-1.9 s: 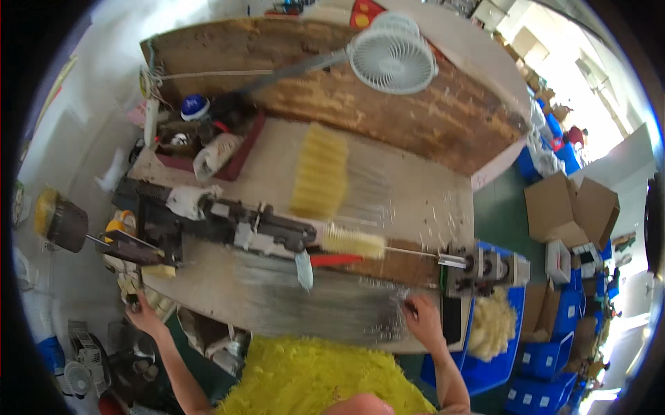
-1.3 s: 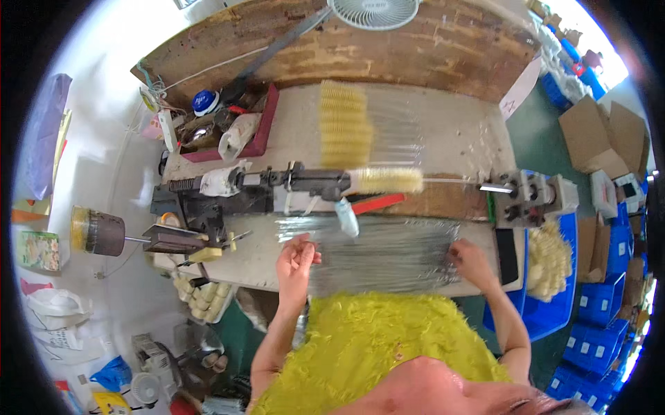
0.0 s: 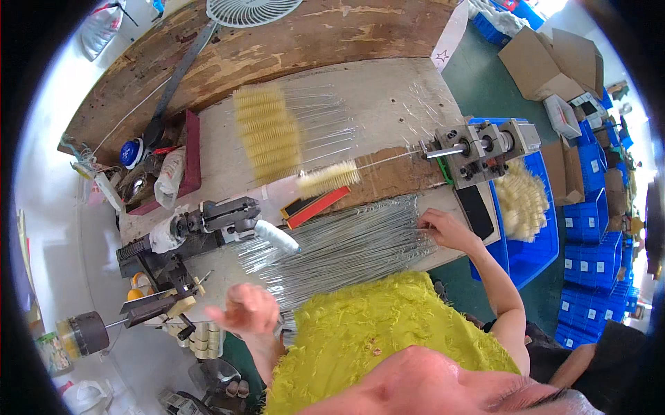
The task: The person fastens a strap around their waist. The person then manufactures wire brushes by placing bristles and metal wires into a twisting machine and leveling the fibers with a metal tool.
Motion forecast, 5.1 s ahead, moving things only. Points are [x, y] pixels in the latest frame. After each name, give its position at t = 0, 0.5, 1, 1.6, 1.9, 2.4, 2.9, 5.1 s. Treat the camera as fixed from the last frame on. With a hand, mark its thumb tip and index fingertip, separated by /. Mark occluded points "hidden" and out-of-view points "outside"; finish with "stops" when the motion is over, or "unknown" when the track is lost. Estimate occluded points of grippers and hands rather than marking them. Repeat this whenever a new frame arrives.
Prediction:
flat metal leveling tool: hidden [450, 213] [357, 182] [334, 224] [402, 181] [287, 218] [290, 208] hidden
folded metal wire: hidden hidden hidden [375, 139] [367, 169] [375, 160] [378, 166] [355, 168]
left hand: [205, 313]/[251, 311] [364, 258]/[372, 249] [268, 254]/[290, 236] [326, 166]/[332, 156] [321, 191]/[323, 187] [286, 247]/[289, 244] [282, 216]/[297, 211] [185, 409]/[192, 383]
right hand: [424, 236]/[424, 227] [442, 219]/[441, 217] [378, 167]/[367, 154] [348, 207]/[333, 203] [415, 168]/[408, 140] [302, 198]/[282, 191] [303, 195]/[285, 193] unknown

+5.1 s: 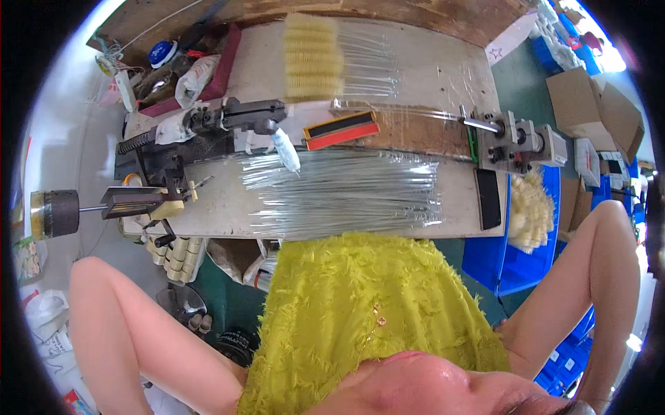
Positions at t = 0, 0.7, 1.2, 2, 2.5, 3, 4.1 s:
flat metal leveling tool: hidden hidden hidden hidden [481, 234] [461, 236] hidden
black buckle strap: hidden [182, 330] [182, 330] [182, 330] [252, 229] [267, 253] [231, 247]
left hand: [140, 327]/[154, 298] [175, 316]/[200, 309] [198, 265]/[215, 270] [235, 245]/[243, 240] [256, 258]/[262, 259] [280, 264]/[283, 264] [244, 290]/[249, 286]
right hand: outside [510, 284]/[518, 278] [485, 257]/[501, 240] [501, 225]/[486, 218] [476, 239]/[490, 235] [463, 263]/[455, 262] [414, 200]/[410, 190]

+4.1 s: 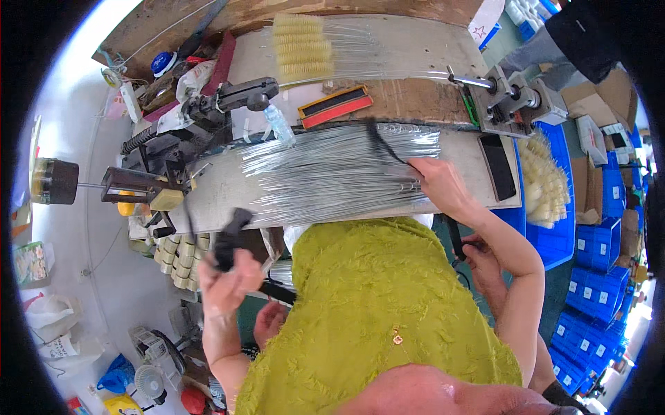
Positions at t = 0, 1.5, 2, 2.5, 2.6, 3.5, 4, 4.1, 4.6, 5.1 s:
flat metal leveling tool: hidden [398, 75] [407, 72] [406, 66] [400, 67] [461, 146] [438, 79] [420, 78] [426, 59] [404, 60]
black buckle strap: [231, 241] [341, 143] [319, 121] [308, 120] [308, 118] [338, 123] [335, 118] [324, 114] [322, 119] [320, 118]
left hand: [234, 269]/[241, 266] [350, 169]/[352, 159] [303, 127]/[319, 128] [315, 119]/[324, 113] [316, 114]/[325, 109] [352, 114]/[362, 108] [324, 91]/[344, 96] [311, 90]/[332, 93] [332, 112]/[318, 91] [327, 114]/[312, 94]
right hand: [418, 174]/[412, 163] [361, 103]/[345, 113] [382, 91]/[366, 94] [382, 86]/[376, 99] [373, 86]/[368, 100] [440, 164]/[429, 174] [403, 91]/[391, 112] [386, 90]/[376, 112] [384, 80]/[391, 96] [362, 100]/[374, 102]

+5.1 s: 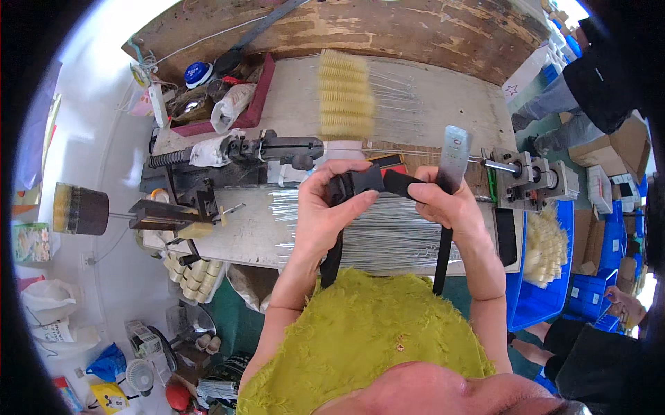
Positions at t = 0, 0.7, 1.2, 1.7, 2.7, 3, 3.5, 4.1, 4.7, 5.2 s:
flat metal leveling tool: [453, 158] [453, 154] [476, 144] [477, 135] [426, 310] [456, 323] [464, 327] [451, 315] [453, 320] [462, 317]
black buckle strap: [361, 183] [371, 169] [390, 173] [454, 217] [432, 213] [437, 232] [445, 302] [440, 295] [443, 301] [440, 293]
left hand: [375, 195]/[363, 170] [359, 170]/[368, 158] [396, 162]/[399, 156] [459, 228]/[456, 227] [451, 202]/[445, 210] [457, 224]/[447, 229] [453, 311]/[463, 293] [450, 311]/[445, 303] [452, 296]/[447, 299] [443, 298]/[449, 290]
right hand: [409, 191]/[418, 192] [420, 165]/[412, 179] [450, 152]/[440, 170] [458, 152]/[458, 158] [413, 325]/[412, 317] [438, 328]/[439, 319] [441, 329]/[447, 311] [421, 316]/[441, 304] [438, 308]/[443, 299] [450, 311]/[436, 308]

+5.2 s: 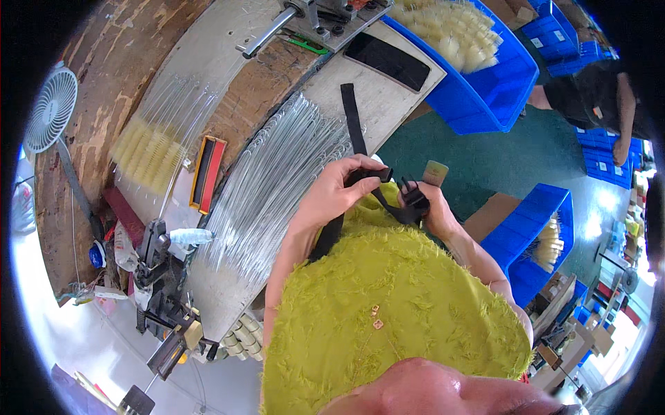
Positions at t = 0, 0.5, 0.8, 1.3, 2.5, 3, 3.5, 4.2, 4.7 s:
flat metal leveling tool: [433, 176] [430, 171] [430, 173] [429, 172] [394, 166] [382, 198] [429, 209] [434, 200] [422, 188]
black buckle strap: [382, 182] [394, 195] [393, 193] [394, 195] [379, 200] [352, 223] [367, 222] [370, 221] [358, 216]
left hand: [383, 188]/[385, 172] [389, 201]/[396, 187] [387, 195]/[390, 180] [387, 197]/[393, 185] [373, 213]/[373, 177] [296, 259]/[299, 247] [324, 323]/[327, 316] [323, 332]/[329, 327] [335, 233]/[330, 222]
right hand: [414, 184]/[400, 193] [417, 182]/[402, 188] [417, 184]/[402, 190] [421, 182]/[400, 197] [387, 172]/[379, 187] [373, 206]/[376, 204] [432, 222]/[420, 215] [438, 222]/[431, 218] [417, 212]/[423, 211]

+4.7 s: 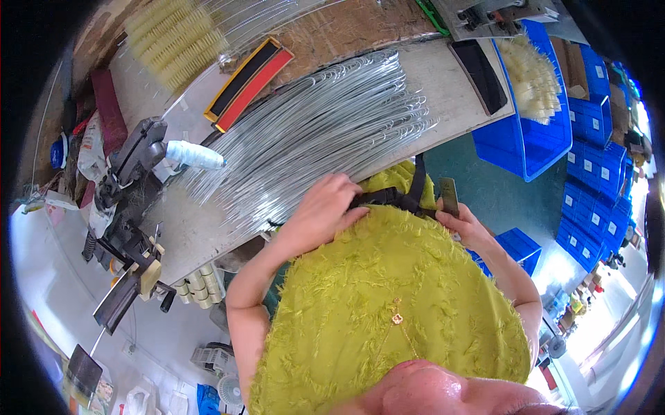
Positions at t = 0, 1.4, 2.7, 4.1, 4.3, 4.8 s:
flat metal leveling tool: [449, 197] [387, 154] [446, 130] [424, 164] [435, 159] [481, 133]
black buckle strap: [384, 197] [359, 195] [395, 184] [391, 188] [390, 184] [399, 188]
left hand: [360, 207]/[358, 193] [334, 193]/[328, 185] [405, 207]/[402, 177] [401, 209]/[401, 177] [405, 202]/[401, 178] [397, 200]/[392, 179]
right hand: [436, 216]/[440, 218] [403, 189]/[399, 195] [428, 159]/[424, 162] [402, 197]/[395, 192] [407, 192]/[401, 189] [455, 167]/[474, 179]

